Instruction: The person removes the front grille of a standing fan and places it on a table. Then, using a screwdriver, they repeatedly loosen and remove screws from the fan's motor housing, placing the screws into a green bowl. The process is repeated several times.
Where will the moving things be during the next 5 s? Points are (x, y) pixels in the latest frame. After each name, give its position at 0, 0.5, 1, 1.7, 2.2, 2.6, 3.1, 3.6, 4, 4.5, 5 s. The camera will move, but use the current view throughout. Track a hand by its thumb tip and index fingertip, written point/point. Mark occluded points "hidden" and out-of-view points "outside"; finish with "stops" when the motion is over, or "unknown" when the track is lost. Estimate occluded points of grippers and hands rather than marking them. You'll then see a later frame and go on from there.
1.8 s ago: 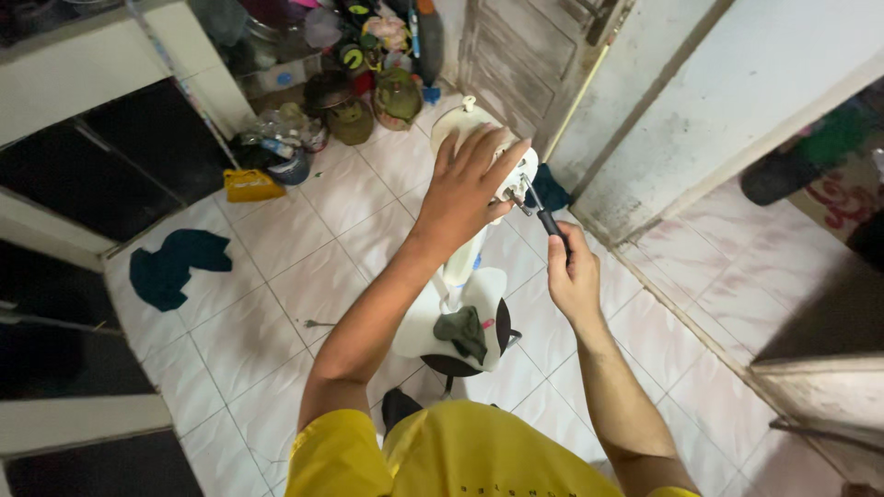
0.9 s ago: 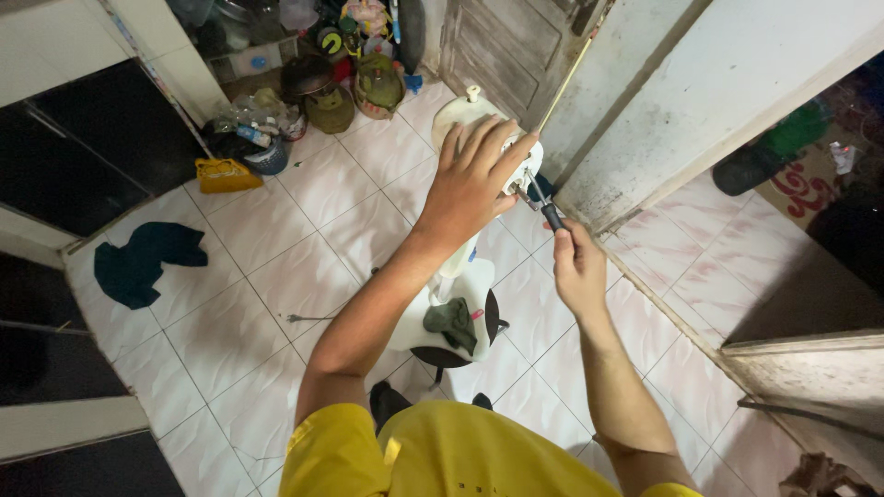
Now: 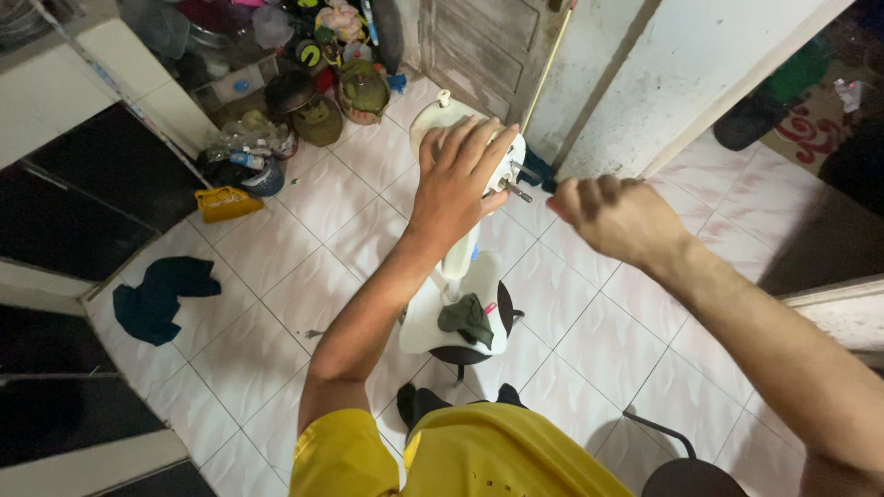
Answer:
right hand: (558, 210)/(575, 205) (571, 197)/(571, 188) (562, 195)/(562, 202) (570, 181)/(554, 211) (561, 200)/(558, 176) (563, 208)/(560, 202) (572, 181)/(575, 191) (571, 180)/(570, 210) (553, 209)/(578, 177) (567, 211)/(546, 194) (562, 189)/(576, 174)

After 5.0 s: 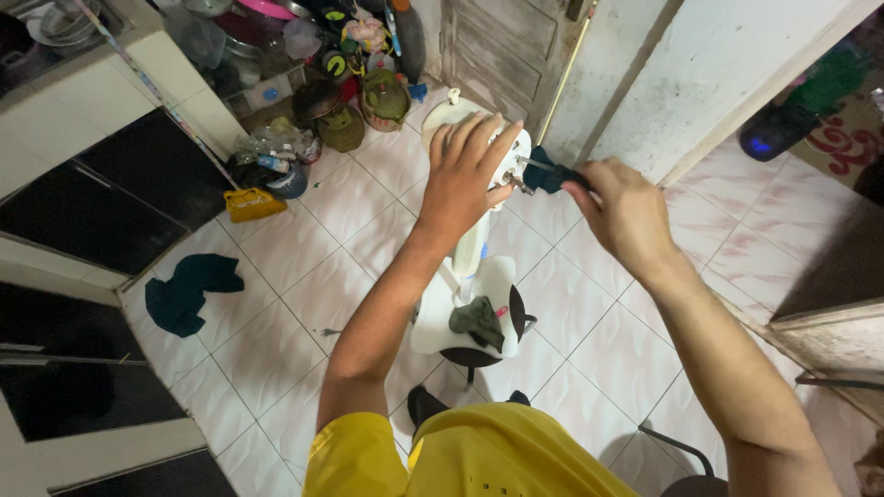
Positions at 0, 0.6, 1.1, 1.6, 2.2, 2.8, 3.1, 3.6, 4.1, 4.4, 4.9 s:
black-handled screwdriver: (564, 173) (562, 177) (566, 179) (562, 175) (556, 177) (557, 184) (564, 180) (564, 186) (557, 187) (544, 191) (557, 207)
left hand: (510, 188)/(517, 124) (510, 189)/(518, 126) (510, 188)/(518, 125) (508, 187)/(515, 122) (508, 188)/(515, 124) (508, 184)/(516, 122) (509, 189)/(518, 125) (520, 199)/(526, 138) (498, 166)/(500, 171) (490, 154)/(489, 156) (497, 156)/(493, 157)
right hand: (567, 186)/(581, 172) (567, 191)/(580, 179) (589, 167)/(573, 197) (559, 189)/(581, 167) (551, 211)/(563, 166) (567, 211)/(550, 192) (588, 176)/(579, 195) (577, 188)/(583, 195) (551, 203)/(545, 188) (541, 198)/(552, 186) (567, 217)/(568, 206)

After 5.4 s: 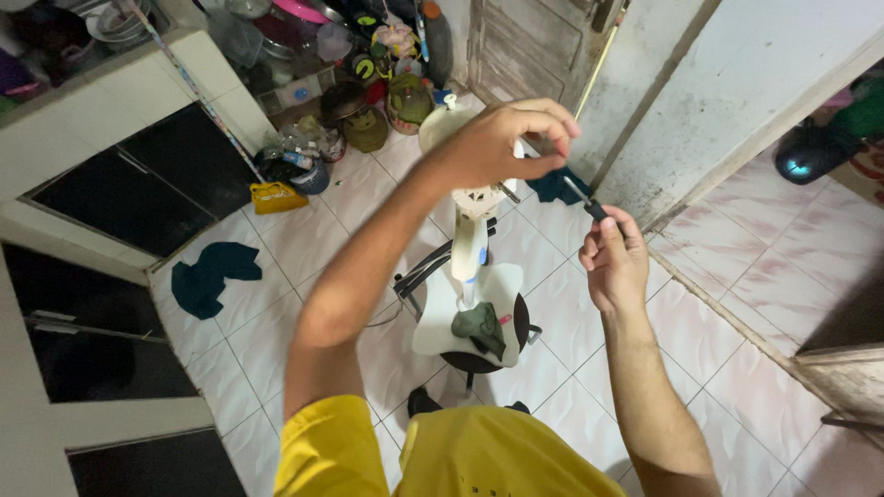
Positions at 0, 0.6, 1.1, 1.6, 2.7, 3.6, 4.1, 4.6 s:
black-handled screwdriver: (593, 207) (670, 266) (759, 409) outside outside outside outside outside
small metal screw: (566, 157) (627, 254) (678, 310) (761, 379) hidden hidden hidden hidden
left hand: (556, 166)/(553, 157) (617, 246)/(626, 241) (665, 309)/(670, 304) (756, 370)/(756, 381) outside outside outside outside
right hand: (610, 221)/(603, 212) (686, 281)/(675, 269) (771, 431)/(760, 418) outside outside outside outside outside

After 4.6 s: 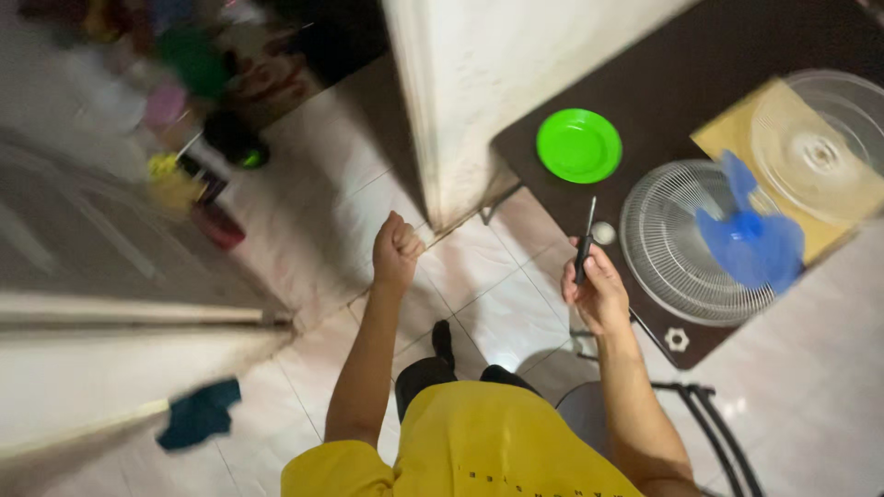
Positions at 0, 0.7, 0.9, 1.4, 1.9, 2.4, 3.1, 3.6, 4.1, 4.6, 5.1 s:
black-handled screwdriver: (584, 243) (350, 397) (318, 487) outside outside outside outside outside outside outside outside
left hand: (391, 212)/(391, 239) outside outside outside outside outside outside outside outside outside outside
right hand: (591, 260)/(573, 244) (374, 397)/(347, 395) (340, 479)/(321, 480) outside outside outside outside outside outside outside outside

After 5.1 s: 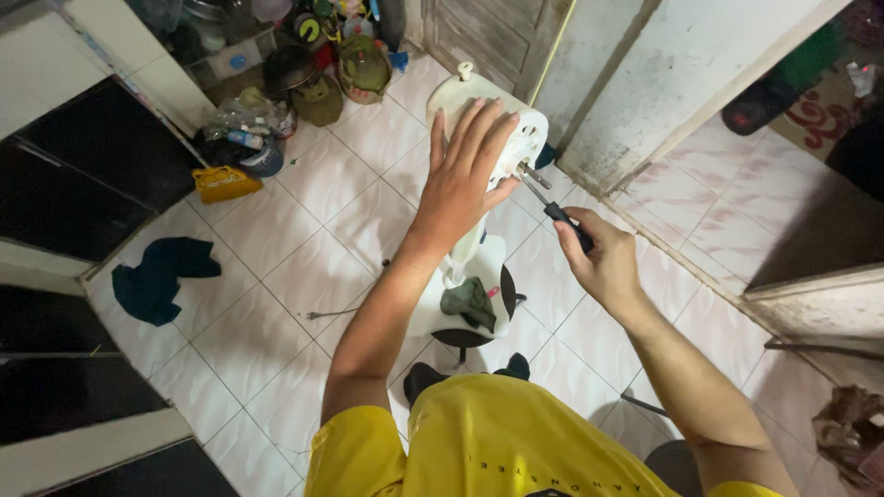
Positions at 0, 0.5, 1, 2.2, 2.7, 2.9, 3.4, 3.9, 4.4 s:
black-handled screwdriver: (554, 211) (549, 206) (558, 206) (555, 188) (573, 197) (569, 199) (561, 192) stops
left hand: (516, 185)/(513, 118) (514, 182)/(511, 118) (515, 199)/(522, 125) (517, 192)/(519, 117) (521, 193)/(524, 118) (514, 194)/(505, 113) (508, 192)/(450, 117) (514, 189)/(457, 113) (520, 186)/(474, 121)
right hand: (559, 226)/(564, 213) (551, 226)/(561, 205) (559, 231)/(589, 230) (584, 220)/(575, 192) (570, 210)/(579, 198) (585, 222)/(578, 204) (568, 215)/(571, 194) (570, 210)/(583, 202) (566, 207)/(583, 202)

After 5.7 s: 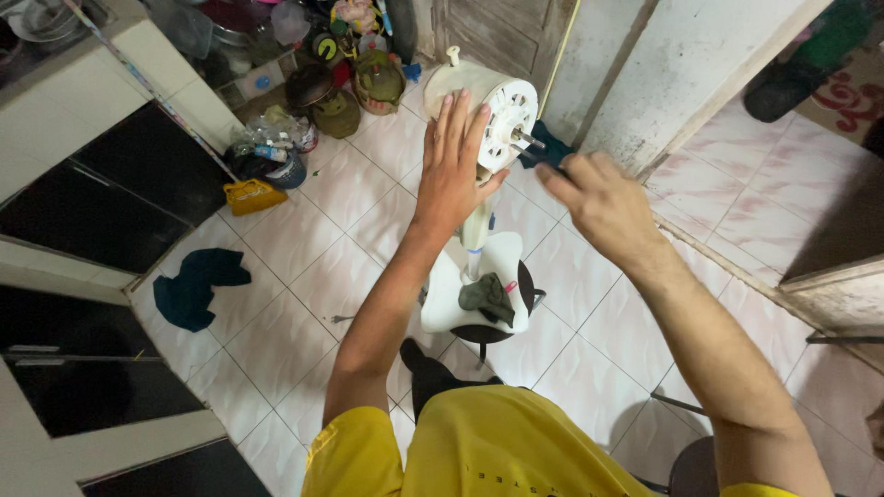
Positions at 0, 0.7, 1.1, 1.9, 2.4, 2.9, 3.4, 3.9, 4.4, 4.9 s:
right hand: (564, 186)/(545, 173) (553, 194)/(556, 163) (561, 183)/(560, 168) (552, 192)/(566, 163) (551, 200)/(545, 182) (559, 193)/(560, 178) (565, 174)/(574, 163) (581, 165)/(572, 184) (570, 173)/(570, 181) (562, 190)/(553, 178)

